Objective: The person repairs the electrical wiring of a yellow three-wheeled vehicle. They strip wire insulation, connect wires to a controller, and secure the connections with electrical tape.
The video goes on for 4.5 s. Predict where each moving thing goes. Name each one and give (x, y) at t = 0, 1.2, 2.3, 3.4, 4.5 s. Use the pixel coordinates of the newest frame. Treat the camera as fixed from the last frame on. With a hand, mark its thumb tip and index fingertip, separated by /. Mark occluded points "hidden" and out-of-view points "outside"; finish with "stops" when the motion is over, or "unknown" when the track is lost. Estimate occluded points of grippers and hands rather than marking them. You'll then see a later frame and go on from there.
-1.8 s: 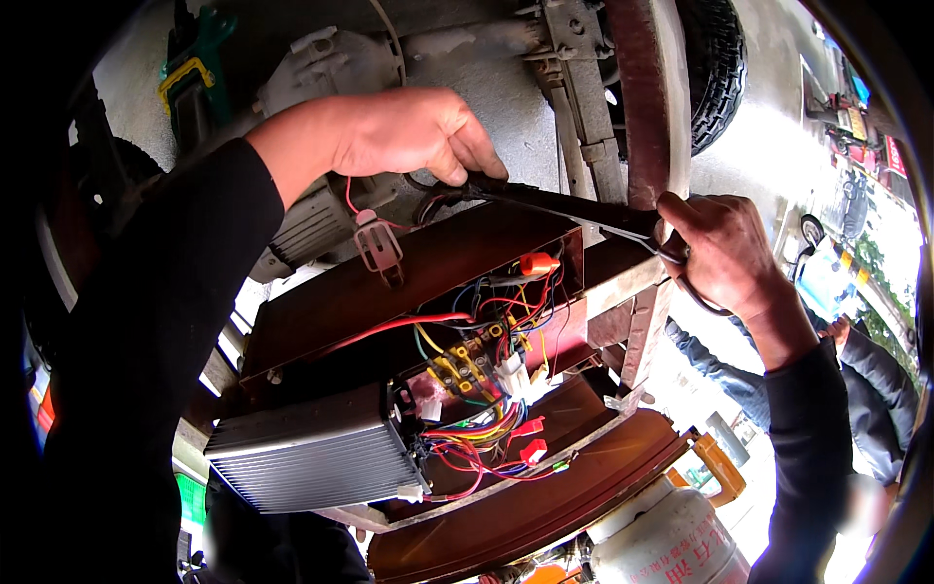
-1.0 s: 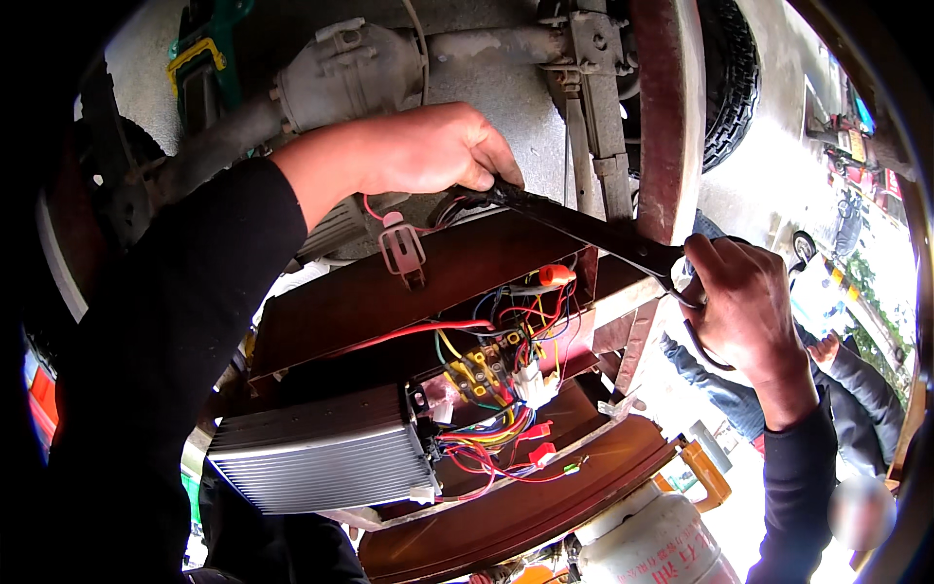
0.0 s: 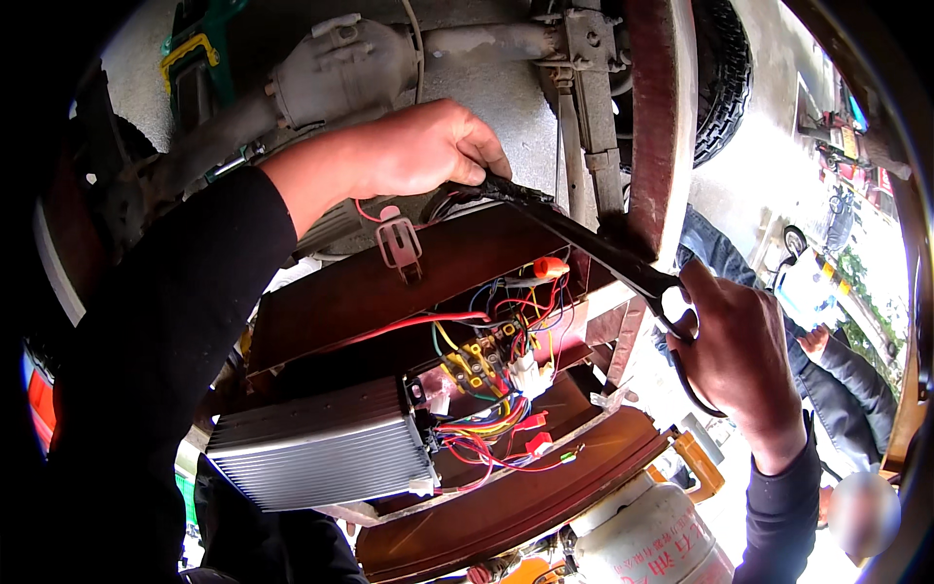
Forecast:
large metal scissors: (625, 266) (620, 279) (670, 304) (660, 263) (660, 263)
bundle of thin colored wires: (479, 190) (480, 201) (508, 189) (473, 172) (497, 169)
piece of black electrical tape wrap: (508, 190) (511, 200) (520, 192) (503, 175) (524, 172)
left hand: (481, 182)/(499, 183) (463, 199)/(497, 190) (480, 188)/(485, 172) (472, 153)/(477, 147) (464, 188)/(487, 154)
right hand: (679, 324)/(695, 295) (685, 327)/(685, 299) (646, 330)/(655, 329) (520, 187)/(523, 182) (545, 185)/(532, 170)

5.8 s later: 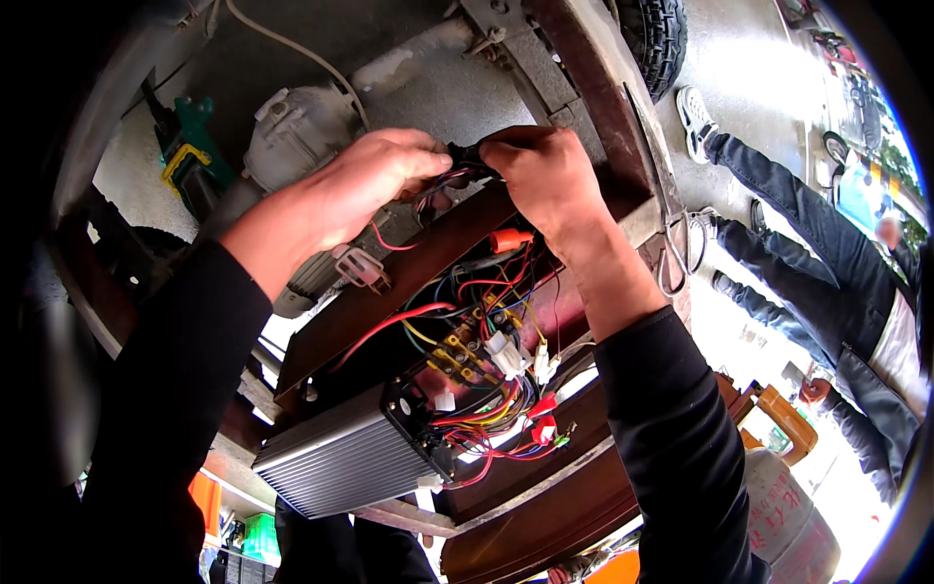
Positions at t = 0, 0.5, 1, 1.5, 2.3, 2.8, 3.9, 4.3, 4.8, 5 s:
bundle of thin colored wires: (455, 172) (459, 173) (476, 174) (483, 179) (444, 148) (452, 162) (458, 173) stops
piece of black electrical tape wrap: (466, 155) (446, 158) (467, 146) (420, 102) stops
left hand: (450, 173)/(453, 169) (435, 204)/(437, 163) (438, 222)/(454, 192) (466, 176)/(472, 187) (461, 123)/(458, 126) (428, 188)/(431, 153) (427, 138)/(427, 132) (447, 185)/(443, 181) (450, 180)/(450, 185) (452, 177)/(460, 167)
right hand: (491, 152)/(482, 152) (452, 159)/(465, 162) (466, 148)/(476, 156) (534, 110)/(536, 81) (655, 153)/(658, 156) (656, 159)/(662, 159) stops

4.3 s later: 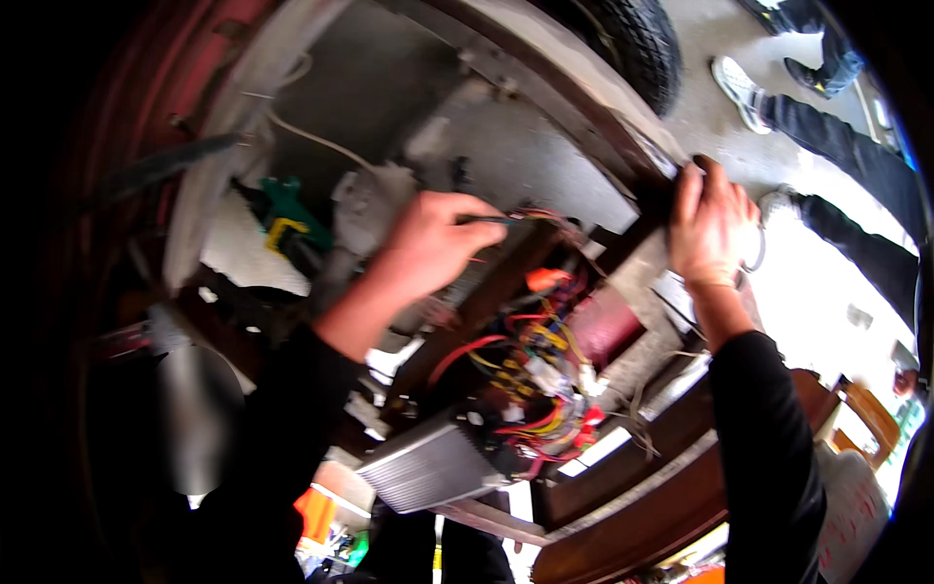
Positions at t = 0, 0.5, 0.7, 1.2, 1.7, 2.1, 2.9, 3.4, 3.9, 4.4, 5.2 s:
bundle of thin colored wires: (522, 216) (519, 214) (521, 212) (526, 221) (506, 219) (498, 215) (492, 219) (523, 215) stops
left hand: (496, 235)/(496, 230) (499, 230)/(503, 232) (501, 226)/(509, 214) (495, 236)/(510, 224) (459, 242)/(484, 208) (444, 217)/(455, 196) (445, 223)/(452, 212) (315, 190)/(314, 169) (286, 165)/(272, 160) (290, 176)/(279, 175) (286, 146)/(275, 133)

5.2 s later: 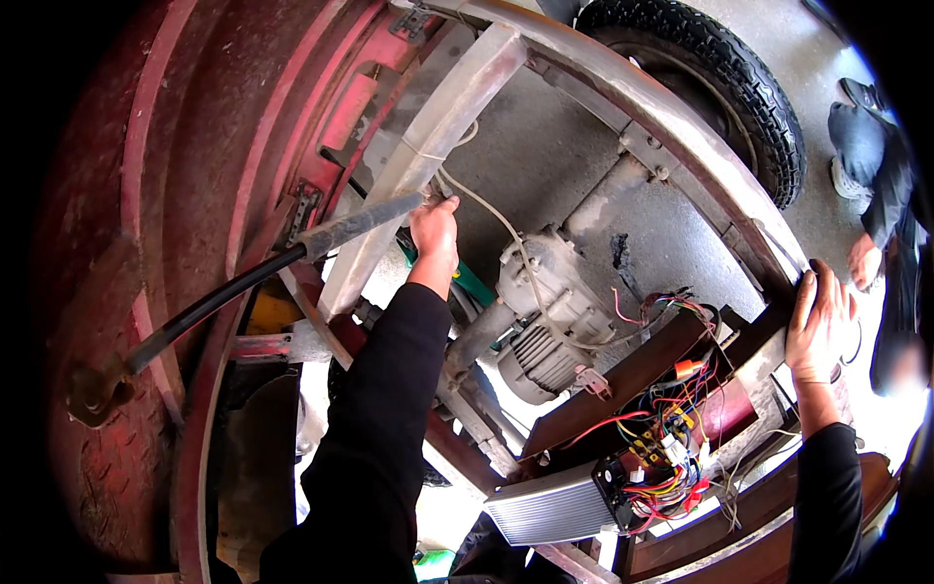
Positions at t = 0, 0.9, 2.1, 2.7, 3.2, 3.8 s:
dark gray cable: (441, 197) (449, 195) (449, 251) (439, 257) (420, 269) (443, 257)
left hand: (454, 198)/(442, 183) (438, 198)/(444, 194) (447, 279)/(442, 287) (410, 300)/(405, 294) (383, 294)/(381, 294) (390, 293)/(386, 291)
right hand: (810, 274)/(816, 261) (806, 273)/(814, 264) (803, 278)/(812, 266) (797, 281)/(812, 270) (790, 284)/(804, 275) (807, 277)/(813, 267)

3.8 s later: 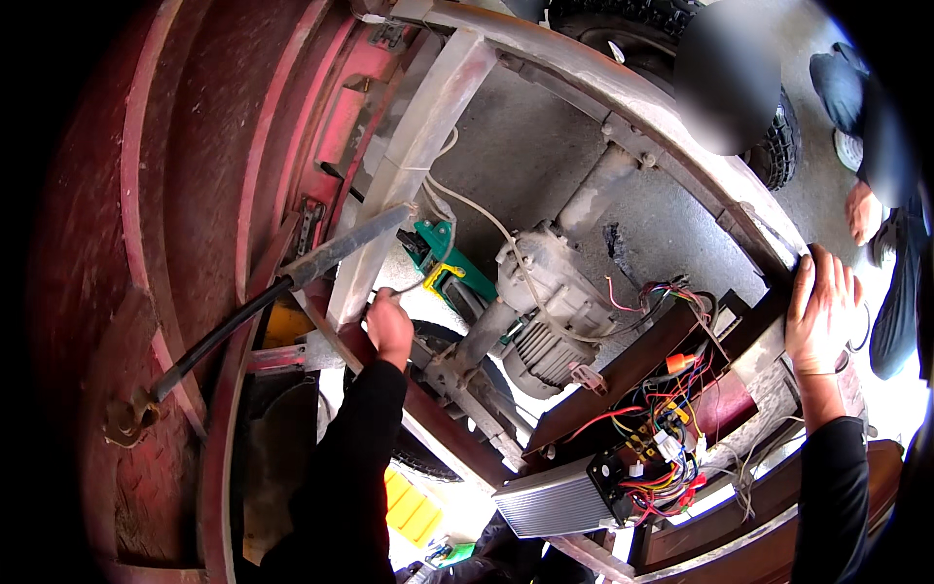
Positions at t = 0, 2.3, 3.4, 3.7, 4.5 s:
dark gray cable: (442, 260) (439, 258) (423, 267) stops
left hand: (394, 300)/(391, 297) (306, 251)/(307, 245) (457, 142)/(433, 120) (421, 51)/(411, 63) (356, 21)/(365, 25)

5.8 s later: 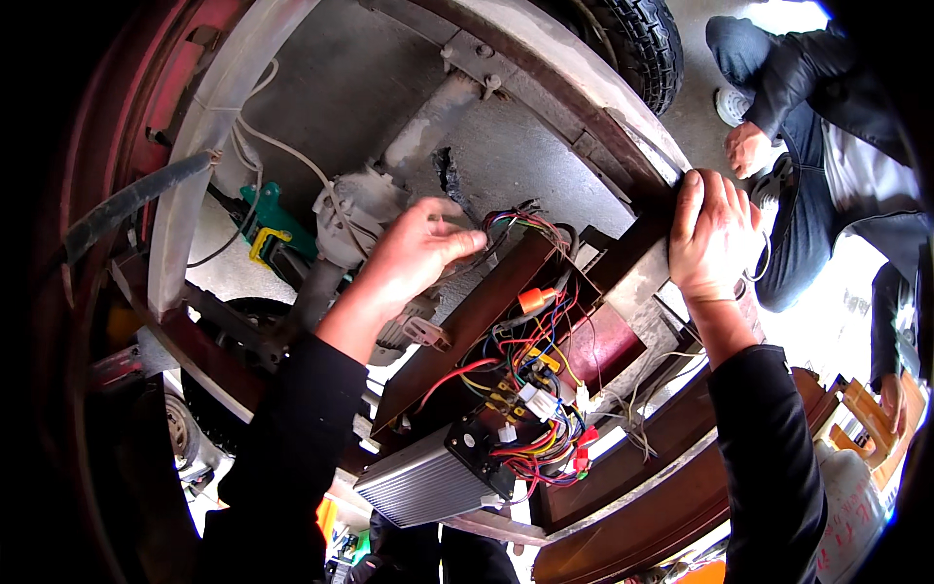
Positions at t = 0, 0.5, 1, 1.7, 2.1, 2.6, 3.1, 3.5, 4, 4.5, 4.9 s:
bundle of thin colored wires: (505, 219) (494, 237) (501, 229) (502, 229) (500, 229) (523, 226) (532, 224) (527, 214) (521, 217) stops
left hand: (477, 238)/(464, 213) (458, 255)/(472, 262) (457, 226)/(467, 244) (449, 262)/(466, 246) (431, 234)/(439, 220) (490, 198)/(489, 197) (483, 221)/(486, 209) (478, 223)/(485, 209) (372, 185)/(378, 173) (433, 251)/(437, 243) (439, 257)/(444, 244)
right hand: (687, 176)/(695, 185) (684, 175)/(691, 186) (684, 174)/(693, 189) (682, 171)/(692, 190) (679, 166)/(692, 186) (682, 158)/(687, 166) (782, 287)/(785, 281) (602, 503)/(583, 517) (547, 546)/(554, 526) (578, 499)/(591, 473) (527, 492)/(543, 474)

